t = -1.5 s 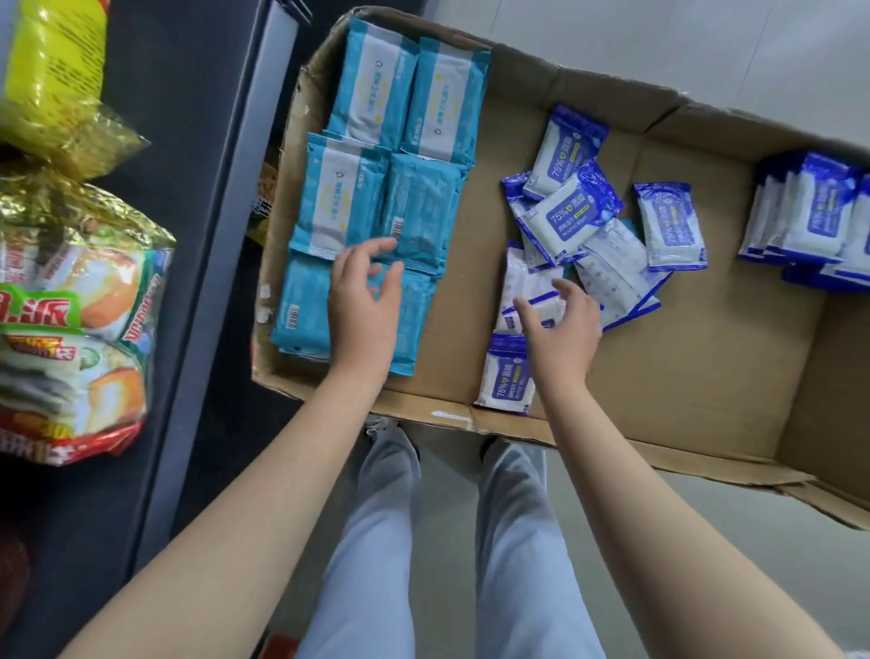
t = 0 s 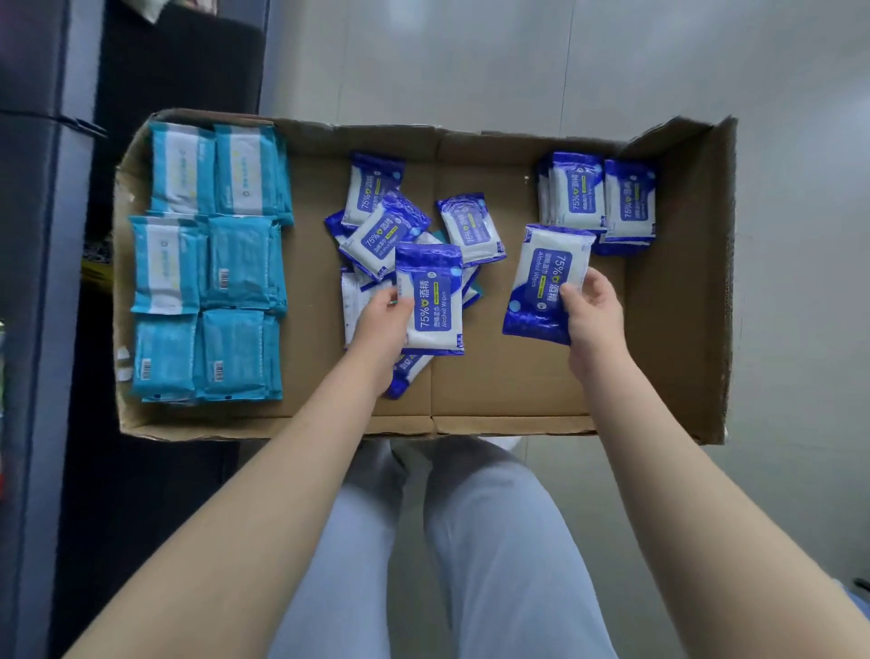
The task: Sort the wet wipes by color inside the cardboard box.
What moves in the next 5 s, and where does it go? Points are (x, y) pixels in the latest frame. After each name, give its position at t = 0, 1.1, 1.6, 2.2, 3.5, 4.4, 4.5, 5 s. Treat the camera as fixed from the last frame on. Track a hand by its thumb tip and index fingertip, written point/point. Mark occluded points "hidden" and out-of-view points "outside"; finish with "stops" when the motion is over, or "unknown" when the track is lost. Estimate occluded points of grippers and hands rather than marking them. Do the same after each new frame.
dark blue and white wipes pack: (430, 298) (588, 183) stops
dark blue and white wipes pack: (548, 283) (636, 193) stops
dark blue and white wipes pack: (385, 234) (385, 234) (385, 234) (384, 239) (564, 283) stops
dark blue and white wipes pack: (470, 228) (470, 228) (470, 228) (459, 213) (609, 289) stops
left hand: (410, 296)/(416, 291) (567, 182)/(555, 180) (440, 241)/(430, 233) (378, 250)/(357, 242) (551, 291)/(546, 283) (383, 304)/(368, 298) (374, 302)/(348, 297) (359, 310)/(346, 309)
right hand: (565, 285)/(570, 270) (658, 192)/(656, 186) (599, 232)/(609, 222) (473, 231)/(487, 228) (622, 308)/(632, 303) (497, 289)/(506, 283) (466, 275)/(483, 264) (461, 279)/(465, 276)

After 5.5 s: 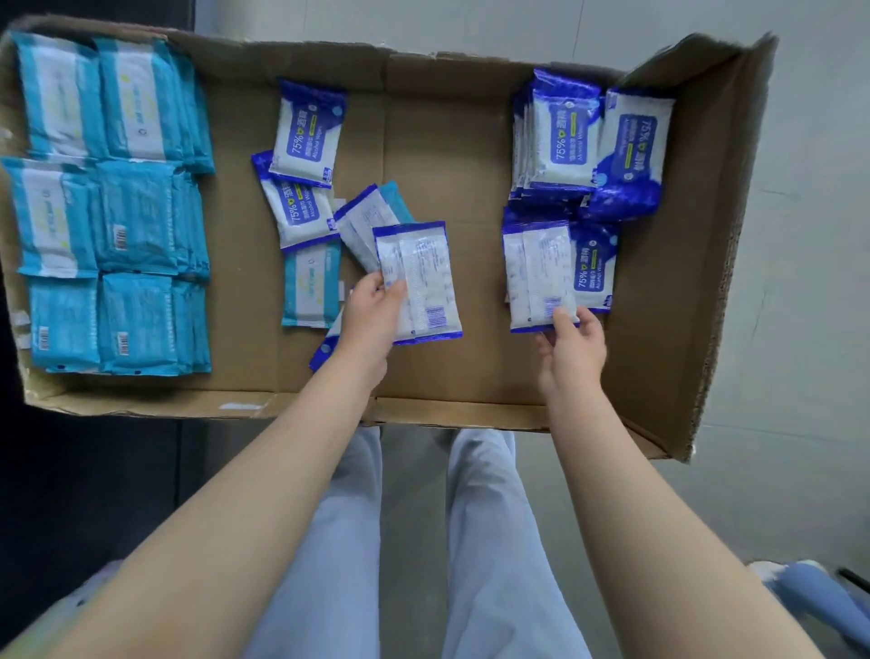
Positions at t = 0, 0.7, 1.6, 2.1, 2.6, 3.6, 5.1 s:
dark blue and white wipes pack: (417, 281) (544, 248) (532, 245) (532, 245) (532, 245) hidden hidden
dark blue and white wipes pack: (540, 276) (600, 258) (599, 261) (599, 261) (599, 261) hidden hidden
dark blue and white wipes pack: (296, 202) (296, 202) (290, 200) (266, 228) (386, 291) (537, 241) (537, 241)
dark blue and white wipes pack: (326, 349) (326, 349) (352, 335) (351, 337) (505, 315) (596, 265) (580, 272)
dark blue and white wipes pack: (307, 132) (307, 132) (307, 132) (307, 132) (307, 132) (307, 132) (384, 209)
dark blue and white wipes pack: (364, 224) (364, 224) (364, 224) (364, 224) (364, 224) (364, 224) (487, 254)
left hand: (403, 280)/(405, 270) (520, 249)/(508, 233) (298, 203)/(280, 209) (270, 238)/(260, 240) (382, 303)/(373, 285) (498, 258)/(481, 230) (367, 227)/(366, 219)
right hand: (556, 308)/(571, 305) (607, 287)/(613, 286) (372, 330)/(388, 338) (382, 333)/(384, 340) (543, 311)/(552, 305) (619, 257)/(625, 240) (506, 271)/(515, 263)

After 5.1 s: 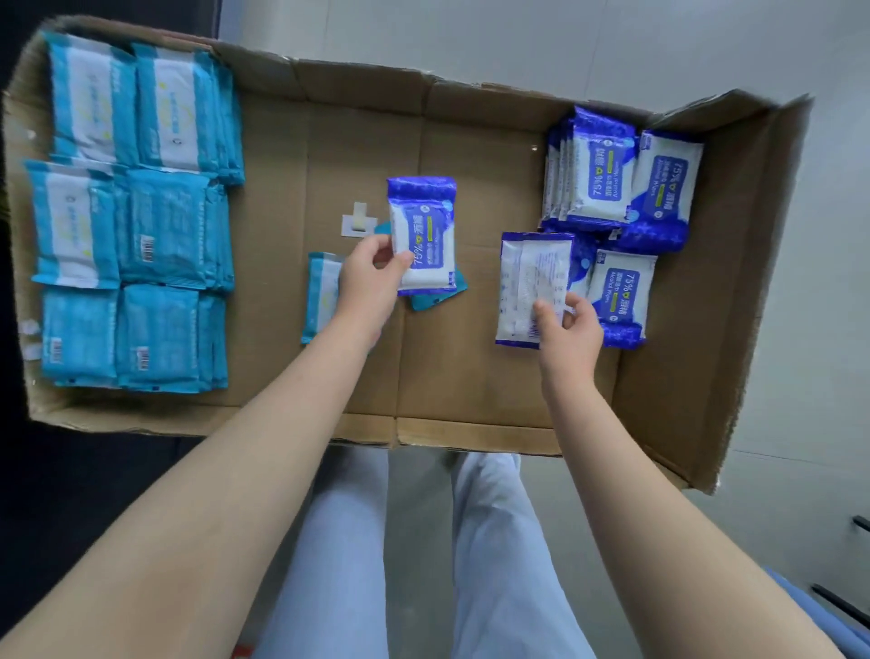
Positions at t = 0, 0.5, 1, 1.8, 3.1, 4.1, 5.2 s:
dark blue and white wipes pack: (423, 234) (553, 279) (546, 276) (570, 287) stops
dark blue and white wipes pack: (534, 288) (644, 292) (639, 294) (641, 291) (621, 300) stops
light blue wipes pack: (322, 296) (322, 296) (322, 296) (322, 296) (63, 327) (35, 332) (66, 335)
light blue wipes pack: (438, 294) (438, 294) (438, 294) (438, 294) (226, 320) (187, 336) (187, 336)
light blue wipes pack: (75, 226) (75, 226) (75, 226) (75, 226) (75, 226) (75, 226) (38, 204)
light blue wipes pack: (167, 226) (167, 226) (167, 226) (167, 226) (167, 226) (167, 226) (148, 208)
left hand: (405, 251)/(403, 243) (529, 287)/(525, 283) (532, 282)/(522, 279) (528, 292)/(507, 281) (34, 329)/(25, 309) (93, 318)/(71, 297) (10, 193)/outside
right hand: (540, 300)/(550, 294) (649, 299)/(659, 295) (647, 303)/(657, 298) (635, 307)/(666, 291) (223, 339)/(240, 313) (264, 313)/(292, 292) (180, 206)/(177, 206)

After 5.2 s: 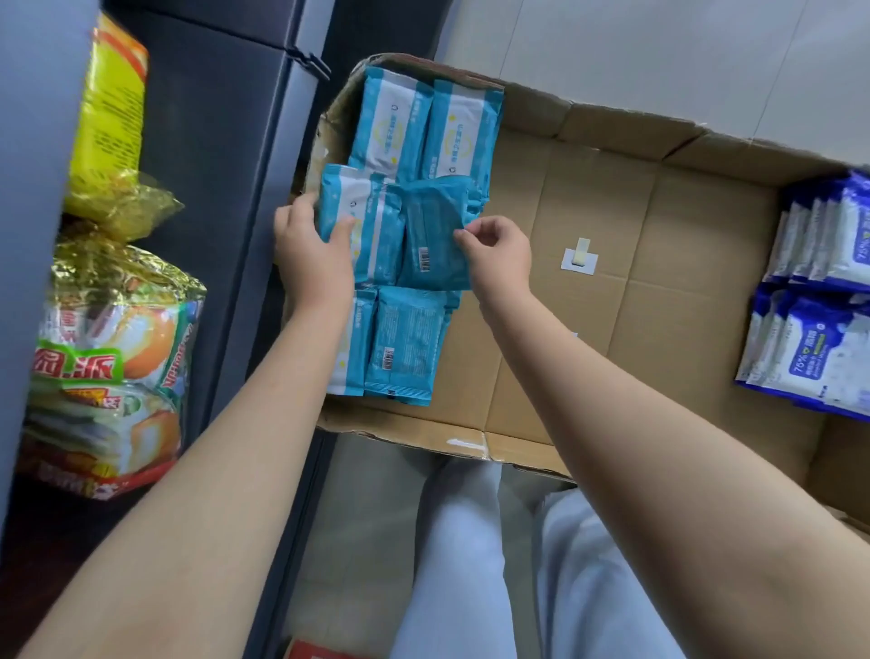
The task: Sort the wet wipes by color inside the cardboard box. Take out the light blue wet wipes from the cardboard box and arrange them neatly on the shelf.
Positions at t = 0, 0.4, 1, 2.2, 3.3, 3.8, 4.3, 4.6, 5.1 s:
light blue wipes pack: (356, 221) (423, 303) hidden hidden hidden hidden hidden hidden hidden
light blue wipes pack: (436, 232) (551, 260) hidden hidden hidden hidden hidden hidden hidden
left hand: (342, 211)/(324, 200) (406, 275)/(390, 264) unknown
right hand: (460, 233)/(465, 233) (589, 270)/(568, 248) unknown

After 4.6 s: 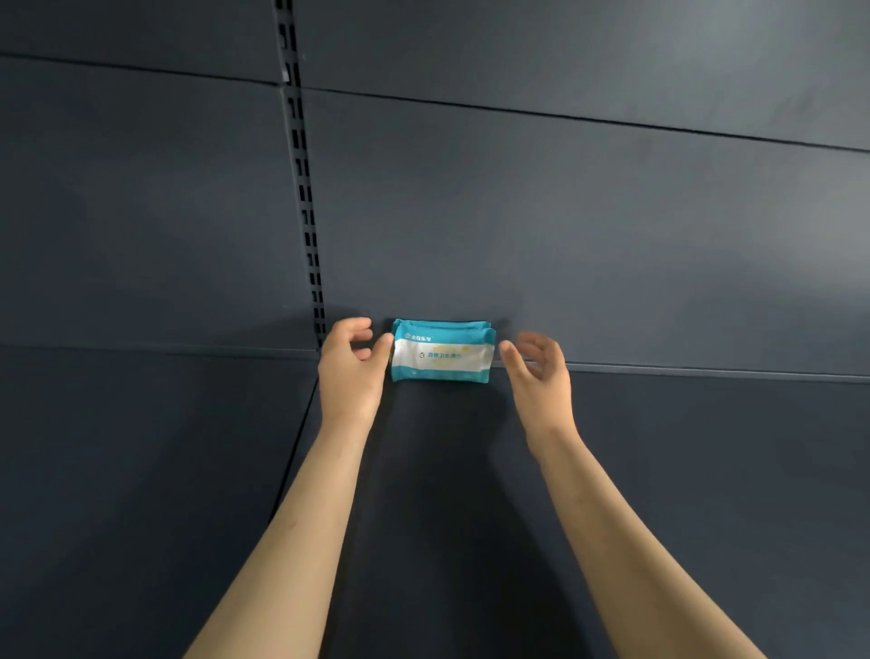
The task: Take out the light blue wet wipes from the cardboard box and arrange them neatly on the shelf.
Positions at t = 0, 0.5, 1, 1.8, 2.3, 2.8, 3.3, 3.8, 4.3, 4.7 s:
light blue wipes pack: hidden hidden hidden outside outside outside outside outside outside (497, 532)
light blue wipes pack: hidden hidden hidden outside outside outside outside outside outside (607, 469)
left hand: (388, 336)/(373, 321) (672, 406)/(636, 373) outside outside outside outside outside outside outside (456, 514)/(427, 508)
right hand: (505, 341)/(518, 333) outside outside outside outside outside outside outside outside (652, 486)/(644, 464)

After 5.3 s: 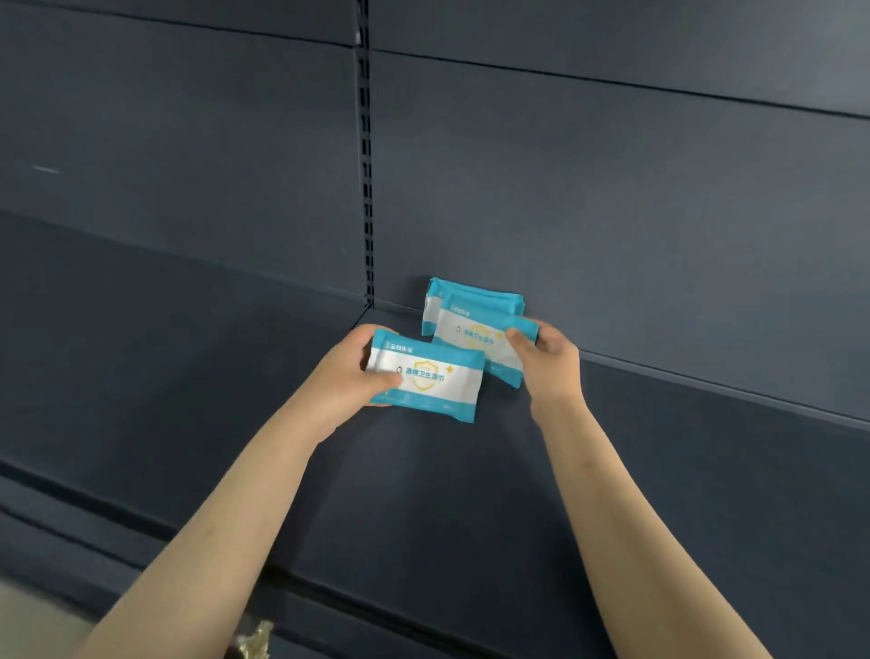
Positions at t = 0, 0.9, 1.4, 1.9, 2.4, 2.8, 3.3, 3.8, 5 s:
light blue wipes pack: (426, 375) (457, 323) (454, 321) (425, 325) hidden hidden hidden hidden hidden
light blue wipes pack: (484, 337) (475, 305) (477, 303) hidden hidden hidden hidden hidden hidden
left hand: (399, 376)/(402, 340) (444, 323)/(430, 289) (440, 324)/(434, 281) (517, 327)/(527, 296) outside outside outside outside outside
right hand: (511, 330)/(509, 323) (494, 334)/(511, 321) (491, 341)/(519, 320) (731, 417)/(742, 404) unknown

